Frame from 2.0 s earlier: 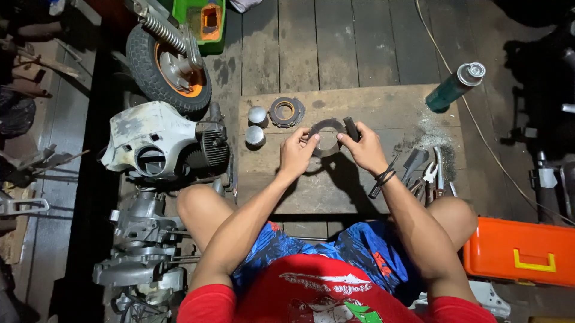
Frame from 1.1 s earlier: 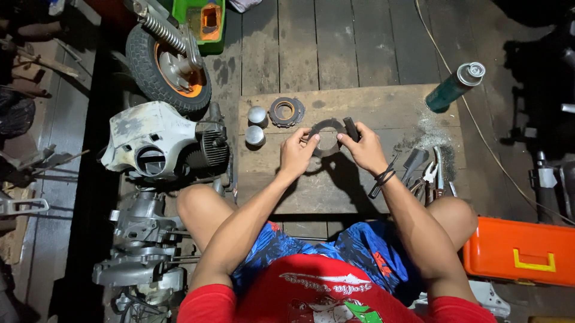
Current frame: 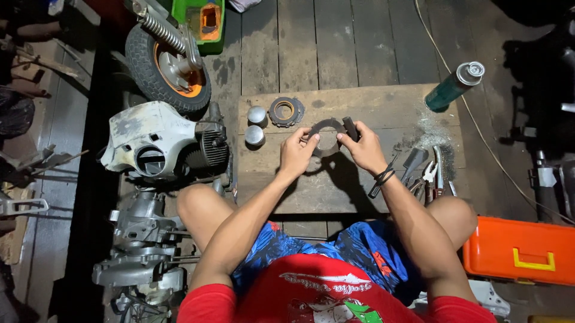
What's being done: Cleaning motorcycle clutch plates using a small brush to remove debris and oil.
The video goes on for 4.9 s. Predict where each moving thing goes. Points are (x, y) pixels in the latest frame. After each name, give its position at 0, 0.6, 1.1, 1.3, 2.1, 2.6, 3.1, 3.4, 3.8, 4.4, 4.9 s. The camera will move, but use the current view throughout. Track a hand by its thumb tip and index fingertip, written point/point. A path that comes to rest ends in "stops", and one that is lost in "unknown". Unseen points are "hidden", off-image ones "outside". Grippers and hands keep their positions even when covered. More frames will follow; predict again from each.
dark clutch friction plate ring: (327, 137) (327, 137) (327, 137) (327, 137) (327, 137) (327, 137) (327, 137) (327, 137) (329, 137) (323, 133) (305, 133)
flat metal file scraper: (353, 132) (353, 132) (353, 132) (353, 132) (353, 131) (353, 132) (353, 132) (354, 132) (355, 132) (357, 132) (337, 131)
left hand: (316, 138)/(315, 132) (316, 138)/(316, 133) (316, 138)/(316, 132) (316, 139)/(316, 132) (317, 138)/(316, 132) (317, 138)/(316, 132) (317, 138)/(316, 132) (317, 138)/(316, 132) (317, 138)/(316, 132) (314, 128)/(314, 122) (301, 120)/(297, 115)
right hand: (338, 136)/(345, 133) (339, 136)/(345, 132) (339, 137)/(345, 133) (339, 137)/(344, 132) (339, 137)/(345, 132) (339, 137)/(345, 133) (340, 137)/(346, 133) (339, 137)/(346, 134) (341, 135)/(347, 133) (347, 129)/(348, 135) (337, 126)/(329, 129)

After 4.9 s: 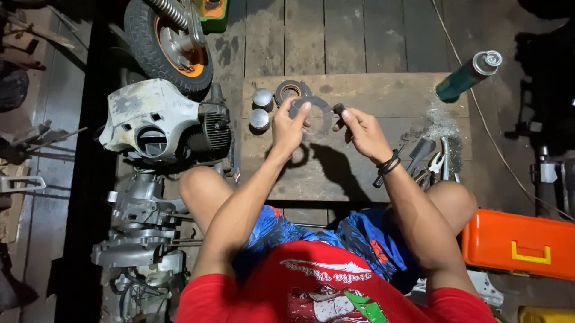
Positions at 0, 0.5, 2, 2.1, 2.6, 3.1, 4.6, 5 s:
dark clutch friction plate ring: (311, 118) (311, 117) (317, 125) (316, 126) (318, 128) (317, 132) (314, 123) (315, 125)
flat metal file scraper: (344, 118) (341, 137) (346, 141) (346, 141) (346, 138) (339, 136) (333, 118) (332, 118)
left hand: (308, 105)/(303, 100) (310, 104)/(306, 96) (321, 113)/(319, 105) (322, 116)/(320, 107) (323, 118)/(320, 109) (320, 122)/(320, 115) (318, 111)/(317, 110) (318, 113)/(317, 113)
right hand: (345, 113)/(336, 115) (337, 123)/(333, 115) (341, 123)/(334, 118) (341, 125)/(335, 120) (342, 126)/(334, 128) (338, 134)/(337, 141) (336, 119)/(329, 112) (334, 121)/(330, 116)

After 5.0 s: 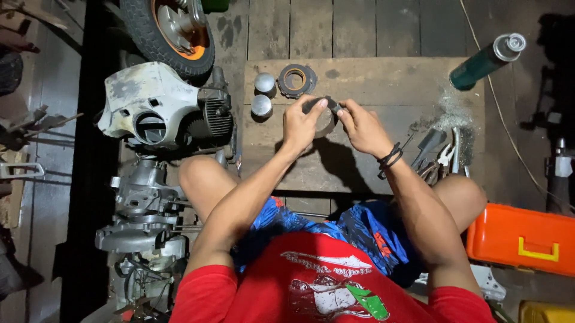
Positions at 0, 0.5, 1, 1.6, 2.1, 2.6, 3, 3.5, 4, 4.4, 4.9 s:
flat metal file scraper: (340, 109) (336, 115) (335, 121) (336, 120) (362, 118) (369, 114) (368, 115) (367, 116) (367, 117) (364, 117) (371, 117)
left hand: (325, 104)/(323, 104) (325, 108)/(323, 108) (324, 114)/(322, 113) (323, 113)/(323, 113) (321, 111)/(323, 114) (321, 110)/(324, 114) (319, 110)/(323, 117) (320, 111)/(324, 118) (319, 111)/(324, 115) (319, 111)/(324, 115) (314, 106)/(319, 108)
right hand: (342, 113)/(337, 107) (343, 118)/(339, 115) (340, 126)/(342, 124) (339, 121)/(338, 118) (328, 120)/(345, 118) (327, 119)/(354, 113) (326, 116)/(351, 115) (326, 117)/(351, 117) (326, 116)/(351, 117) (325, 116)/(348, 114) (342, 114)/(357, 115)

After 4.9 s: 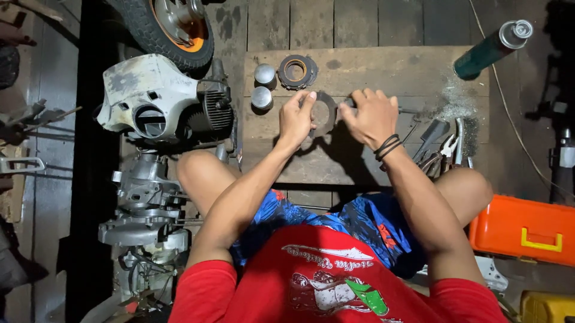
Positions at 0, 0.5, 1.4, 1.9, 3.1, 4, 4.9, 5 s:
flat metal file scraper: (370, 107) (366, 99) (343, 107) (344, 108) (351, 104) (345, 106) (351, 103) (351, 104)
right hand: (341, 104)/(356, 105) (368, 96)/(365, 102) (341, 107)/(343, 103) (341, 104)/(341, 100) (344, 104)/(347, 99) (339, 107)/(344, 103) (343, 102)/(345, 96) (339, 103)/(343, 95)

